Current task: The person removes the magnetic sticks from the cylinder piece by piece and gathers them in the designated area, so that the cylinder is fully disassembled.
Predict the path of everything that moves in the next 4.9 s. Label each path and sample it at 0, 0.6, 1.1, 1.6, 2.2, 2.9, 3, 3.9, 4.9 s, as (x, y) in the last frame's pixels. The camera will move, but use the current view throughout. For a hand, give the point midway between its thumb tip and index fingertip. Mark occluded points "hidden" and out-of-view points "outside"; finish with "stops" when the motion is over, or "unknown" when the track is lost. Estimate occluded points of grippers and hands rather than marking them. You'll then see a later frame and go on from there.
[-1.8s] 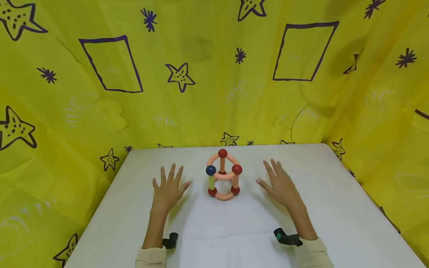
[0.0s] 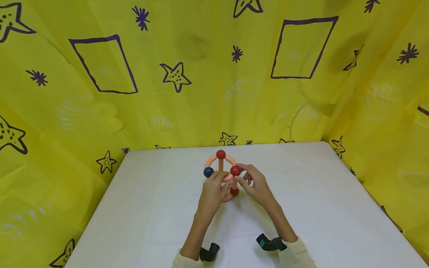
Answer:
curved peach magnetic stick: (225, 179) (226, 179) (226, 179) (228, 180) (226, 183) hidden hidden hidden (218, 184)
left hand: (234, 181) (234, 181) (234, 180) (236, 182) (234, 184) (232, 184) (232, 184) (236, 182) (218, 171)
right hand: (239, 173) (239, 173) (239, 173) (240, 172) (240, 173) (239, 173) (239, 172) (241, 173) (236, 190)

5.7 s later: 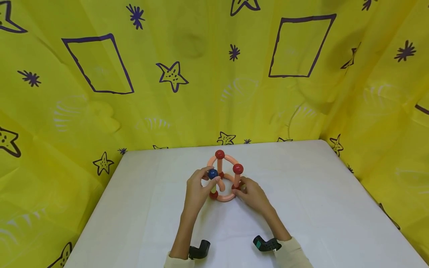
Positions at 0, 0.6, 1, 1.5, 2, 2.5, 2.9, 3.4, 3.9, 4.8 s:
curved peach magnetic stick: (221, 184) (222, 185) (226, 187) (229, 188) (232, 190) (234, 189) stops
blue magnetic ball: (212, 173) (213, 175) (217, 178) (219, 180) (223, 183) stops
curved peach magnetic stick: (210, 162) (211, 163) (212, 165) (212, 166) (212, 169) stops
straight lime-green magnetic stick: (213, 188) (214, 189) (218, 191) (220, 193) (222, 196) (224, 196) stops
left hand: (220, 174) (221, 176) (225, 179) (227, 181) (229, 186) stops
right hand: (237, 187) (237, 189) (239, 190) (239, 188) (240, 187) (238, 186) (239, 184) (257, 185) (240, 189) (235, 188)

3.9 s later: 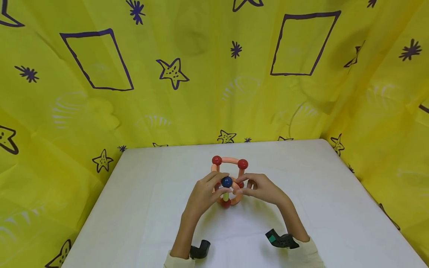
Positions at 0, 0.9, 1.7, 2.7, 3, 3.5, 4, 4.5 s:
curved peach magnetic stick: (236, 188) (235, 186) (236, 186) (248, 200) (261, 200) (275, 197) (286, 189) (288, 188)
right hand: (241, 189) (235, 187) (236, 188) (244, 192) (254, 192) (270, 188) (283, 181) (287, 180)

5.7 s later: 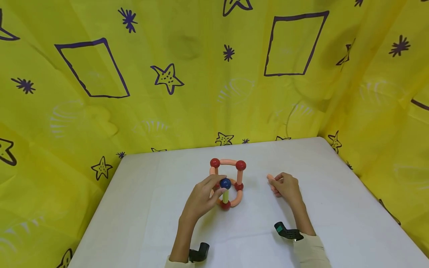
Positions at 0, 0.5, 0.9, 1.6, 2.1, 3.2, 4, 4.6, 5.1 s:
blue magnetic ball: (225, 184) (226, 183) (225, 183) (224, 183) (225, 183) (227, 181) (232, 179) stops
curved peach magnetic stick: (212, 171) (212, 171) (212, 171) (212, 173) (211, 176) (213, 180) (220, 184) stops
straight lime-green magnetic stick: (225, 196) (225, 196) (225, 196) (225, 196) (225, 196) (227, 194) (233, 191) stops
right hand: (277, 181) (270, 180) (273, 172) (234, 184) (225, 185) (229, 206) (234, 202) (235, 182) (235, 179)

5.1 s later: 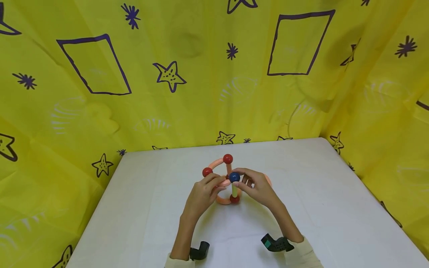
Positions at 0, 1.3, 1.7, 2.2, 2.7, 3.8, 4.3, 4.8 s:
blue magnetic ball: (235, 177) (236, 178) (236, 178) (236, 179) (235, 180) (237, 176) (238, 175) (245, 168)
curved peach magnetic stick: (222, 184) (217, 186) (215, 186) (212, 186) stops
left hand: (229, 185) (227, 190) (230, 190) (236, 191) (241, 188) stops
right hand: (236, 179) (237, 180) (238, 181) (238, 181) (237, 182) (239, 179) (241, 177) (247, 169)

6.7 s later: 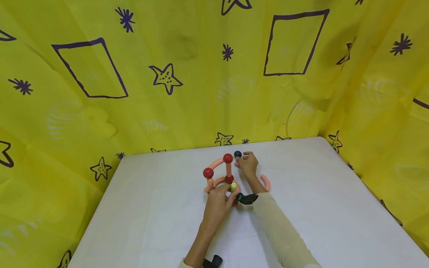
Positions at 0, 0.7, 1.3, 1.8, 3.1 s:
right hand: (244, 155) (244, 156) (245, 157) (241, 158) (237, 196)

